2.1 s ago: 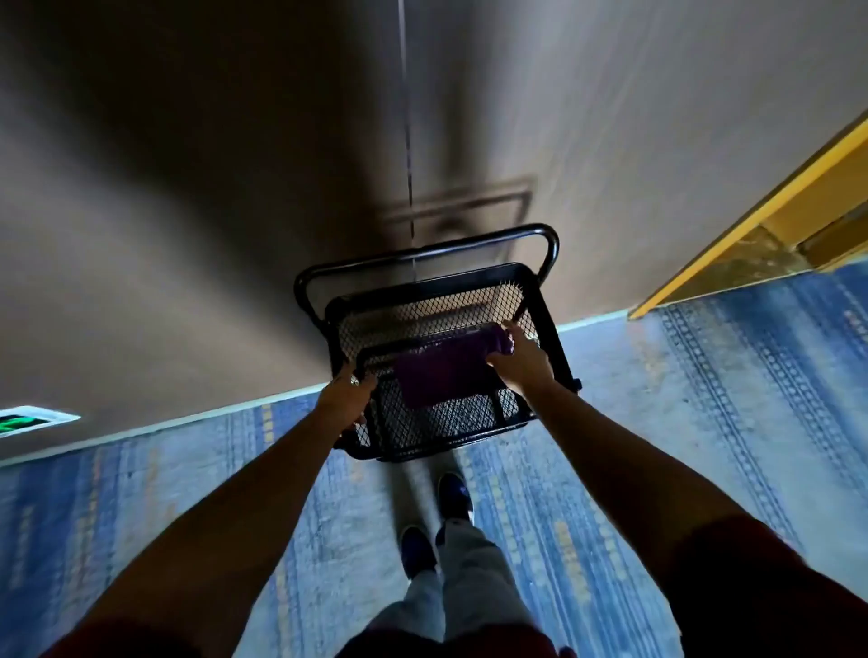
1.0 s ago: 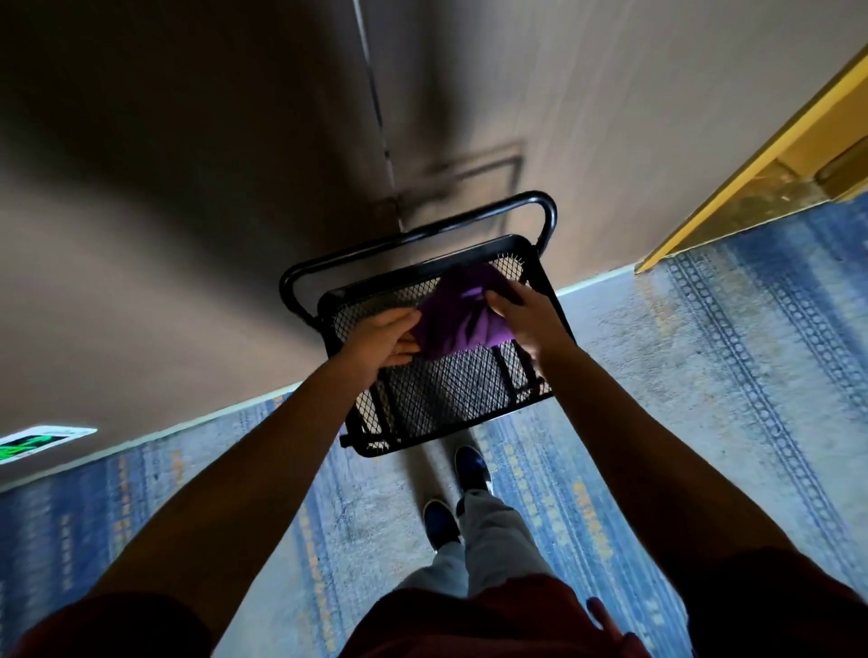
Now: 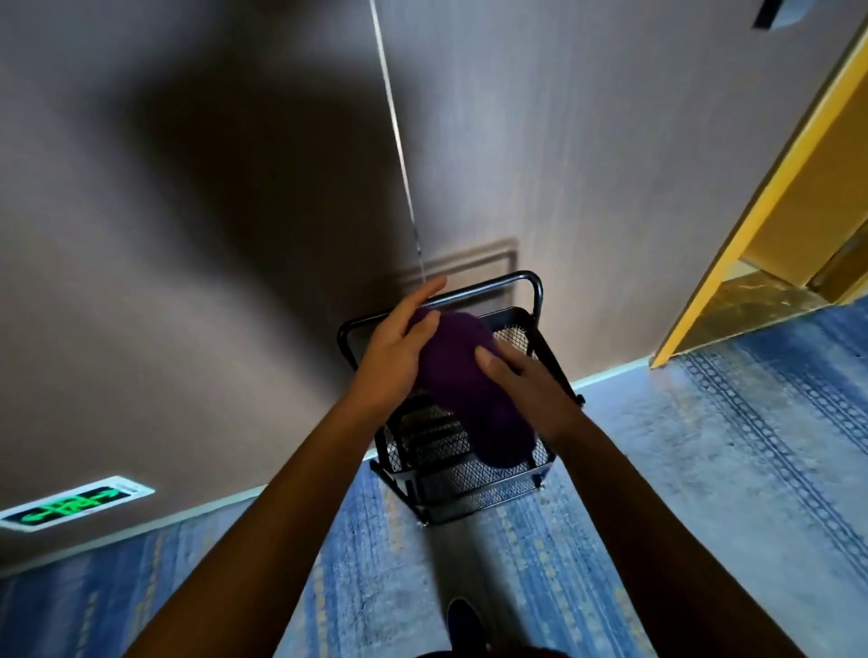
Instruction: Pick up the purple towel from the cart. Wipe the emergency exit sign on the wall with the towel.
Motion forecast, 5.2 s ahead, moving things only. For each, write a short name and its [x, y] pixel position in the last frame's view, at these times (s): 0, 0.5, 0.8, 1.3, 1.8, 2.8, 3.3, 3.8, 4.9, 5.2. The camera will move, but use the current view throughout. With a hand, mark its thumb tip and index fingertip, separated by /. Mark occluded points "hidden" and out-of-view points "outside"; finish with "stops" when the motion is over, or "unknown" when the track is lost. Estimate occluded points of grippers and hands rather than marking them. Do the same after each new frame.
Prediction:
purple towel: [469, 384] [307, 523] [69, 622] outside outside outside outside [3, 533] [76, 524] [99, 508]
left hand: [436, 315]/[448, 279] [201, 500]/[166, 464] [9, 626]/outside outside outside outside outside [6, 522]/[10, 501] [36, 505]/[61, 480] [36, 493]/[58, 472]
right hand: [471, 353]/[460, 340] [309, 488]/[283, 455] [103, 597]/[88, 531] outside outside outside outside outside/[12, 526] [78, 516]/[98, 509] [101, 502]/[117, 494]

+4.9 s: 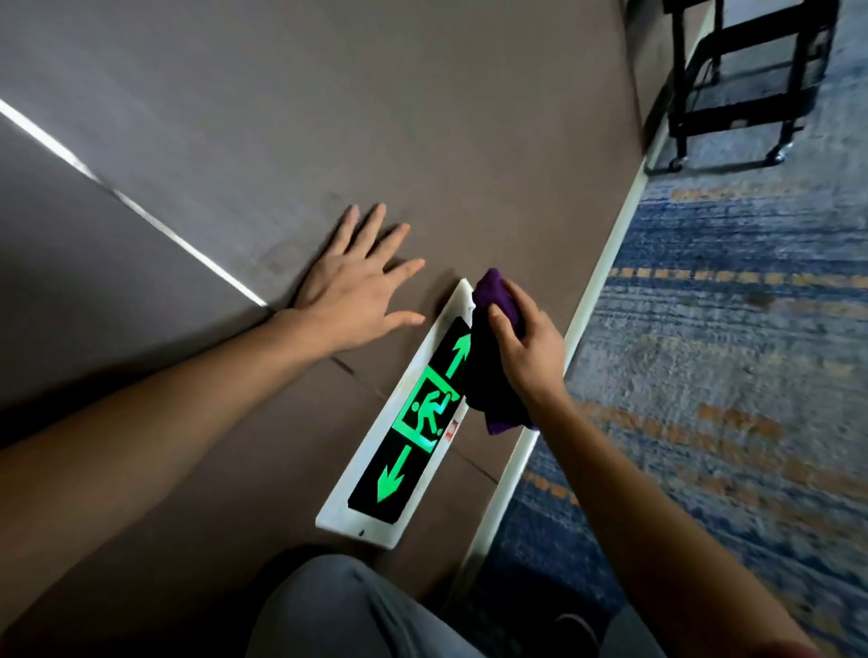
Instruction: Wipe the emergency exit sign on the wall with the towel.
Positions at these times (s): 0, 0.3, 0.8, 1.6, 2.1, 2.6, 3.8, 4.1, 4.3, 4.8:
purple towel: [492, 353] [489, 332] [433, 363] [430, 377] [460, 372] [442, 389] [462, 360] [438, 381] [426, 398] [433, 390]
left hand: [425, 313]/[422, 254] [399, 321]/[401, 263] [391, 325]/[406, 262] [384, 328]/[398, 263] [382, 332]/[389, 264] [389, 323]/[399, 265] [362, 373]/[369, 319] [362, 376]/[377, 324] [354, 394]/[374, 331] [330, 412]/[354, 337]
right hand: [495, 306]/[508, 282] [495, 285]/[496, 282] [433, 336]/[451, 308] [423, 359]/[439, 331] [462, 324]/[481, 296] [432, 359]/[447, 333] [461, 321]/[475, 297] [432, 359]/[443, 321] [418, 390]/[427, 347] [426, 368]/[442, 331]

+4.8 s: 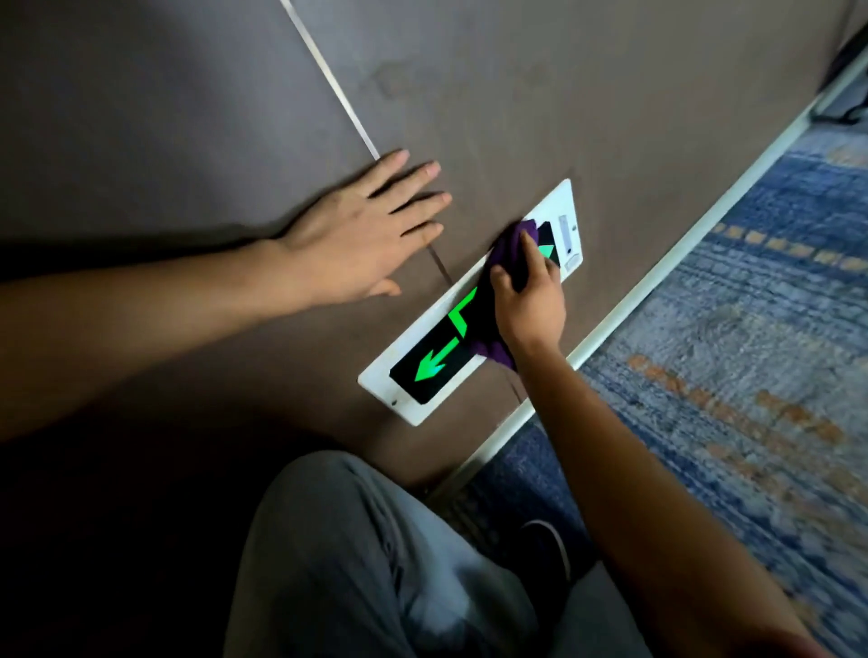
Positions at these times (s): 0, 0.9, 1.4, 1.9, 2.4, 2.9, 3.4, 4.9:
purple towel: [500, 292] [484, 299] [459, 333] [428, 357] [456, 322] [405, 387] [404, 373] [410, 427]
left hand: [397, 281]/[442, 208] [384, 286]/[422, 207] [385, 286]/[424, 208] [385, 287]/[423, 215] [388, 284]/[426, 214] [387, 285]/[424, 215] [382, 286]/[420, 217] [328, 325]/[378, 262]
right hand: [500, 266]/[528, 232] [481, 272]/[505, 237] [462, 312]/[485, 278] [417, 359]/[428, 322] [448, 303]/[468, 268] [407, 360]/[422, 326] [393, 376]/[405, 337] [406, 469]/[392, 426]

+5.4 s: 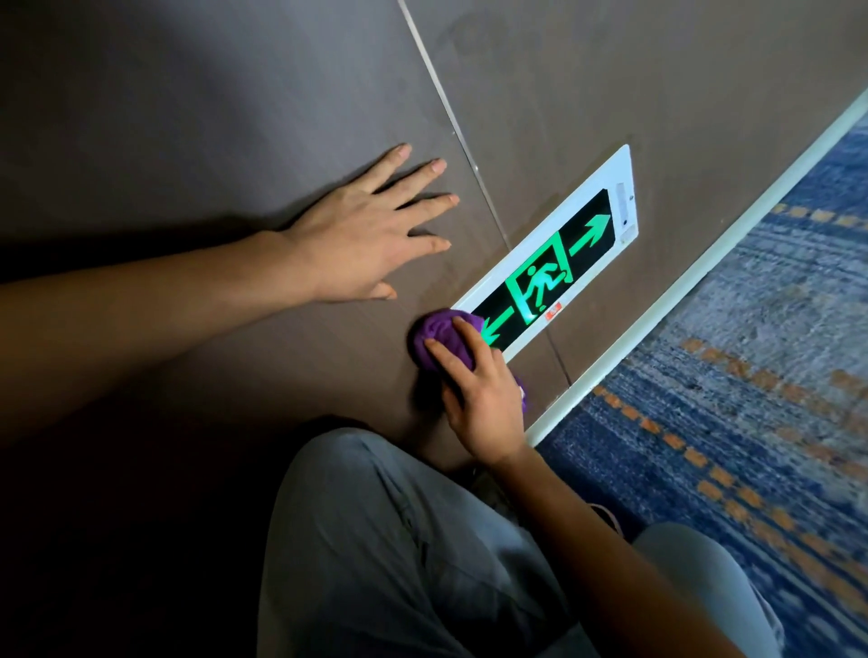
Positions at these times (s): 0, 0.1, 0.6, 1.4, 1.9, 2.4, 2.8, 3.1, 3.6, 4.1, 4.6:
purple towel: [450, 347] [459, 368] [500, 380] [539, 354] [487, 400] [560, 317] [528, 362] [589, 303] [571, 331] [609, 229] [602, 208]
left hand: [393, 289]/[450, 228] [392, 288]/[448, 227] [411, 296]/[465, 233] [462, 274]/[510, 212] [490, 268]/[538, 210] [494, 265]/[544, 215] [533, 246]/[556, 201] [533, 208]/[571, 148] [537, 211]/[579, 155] [535, 210]/[577, 153] [538, 206]/[581, 145]
right hand: [448, 388]/[432, 340] [458, 405]/[446, 364] [503, 378]/[507, 335] [552, 327]/[573, 302] [484, 392]/[501, 364] [574, 292]/[589, 273] [539, 332]/[554, 311] [608, 275]/[617, 250] [586, 295]/[601, 273] [619, 203]/[631, 182] [609, 184]/[624, 159]

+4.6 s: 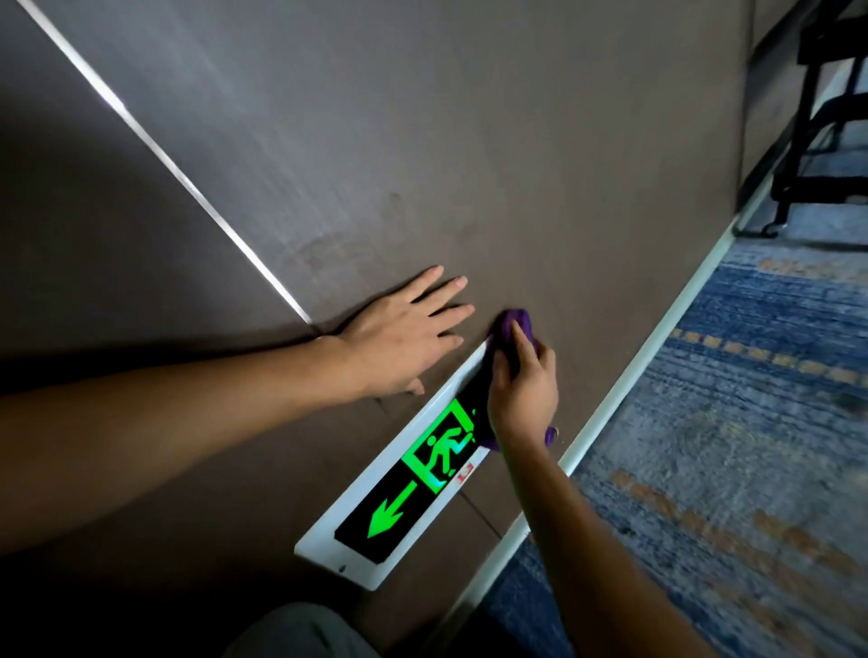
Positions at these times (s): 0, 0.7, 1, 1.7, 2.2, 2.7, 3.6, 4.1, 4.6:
purple towel: [499, 373] [517, 395] [493, 447] [517, 441] [492, 419] [435, 499] [508, 405] [433, 507] [469, 434]
left hand: [428, 384]/[467, 322] [422, 380]/[462, 321] [423, 380]/[465, 324] [418, 381]/[452, 329] [405, 391]/[435, 333] [390, 402]/[414, 357] [389, 401]/[419, 368] [366, 412]/[395, 374] [347, 432]/[375, 383]
right hand: [502, 351]/[514, 326] [534, 361]/[543, 341] [516, 414]/[521, 395] [536, 402]/[539, 384] [479, 417]/[505, 374] [399, 517]/[410, 464] [502, 400]/[517, 358] [416, 535]/[413, 477] [458, 445]/[470, 402]

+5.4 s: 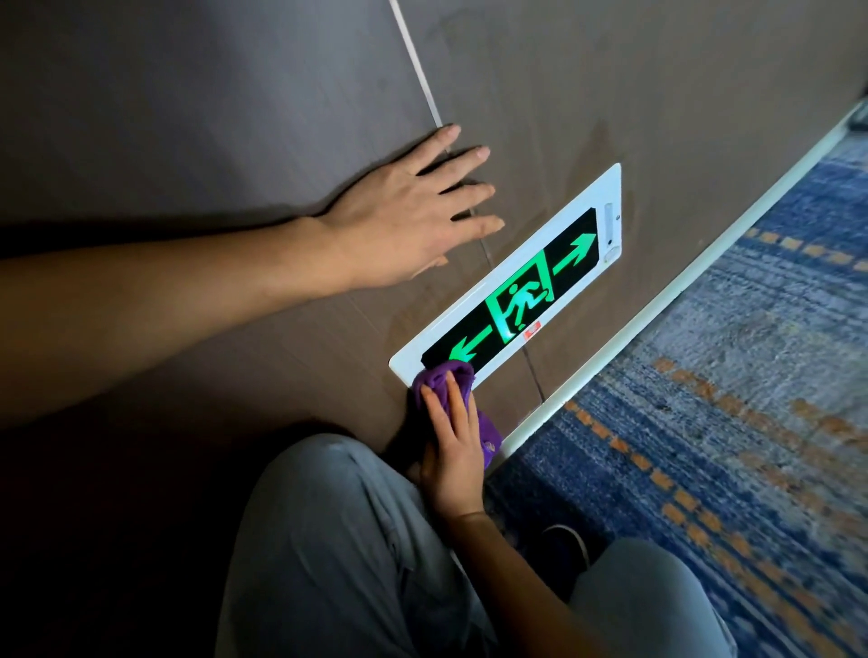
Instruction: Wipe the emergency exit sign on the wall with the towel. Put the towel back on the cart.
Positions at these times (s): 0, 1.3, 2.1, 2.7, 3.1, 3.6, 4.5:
purple towel: [449, 404] [687, 242] hidden hidden hidden hidden hidden
left hand: [448, 252]/[501, 205] [656, 269]/[640, 253] unknown
right hand: [427, 450]/[428, 382] [705, 215]/[770, 152] unknown

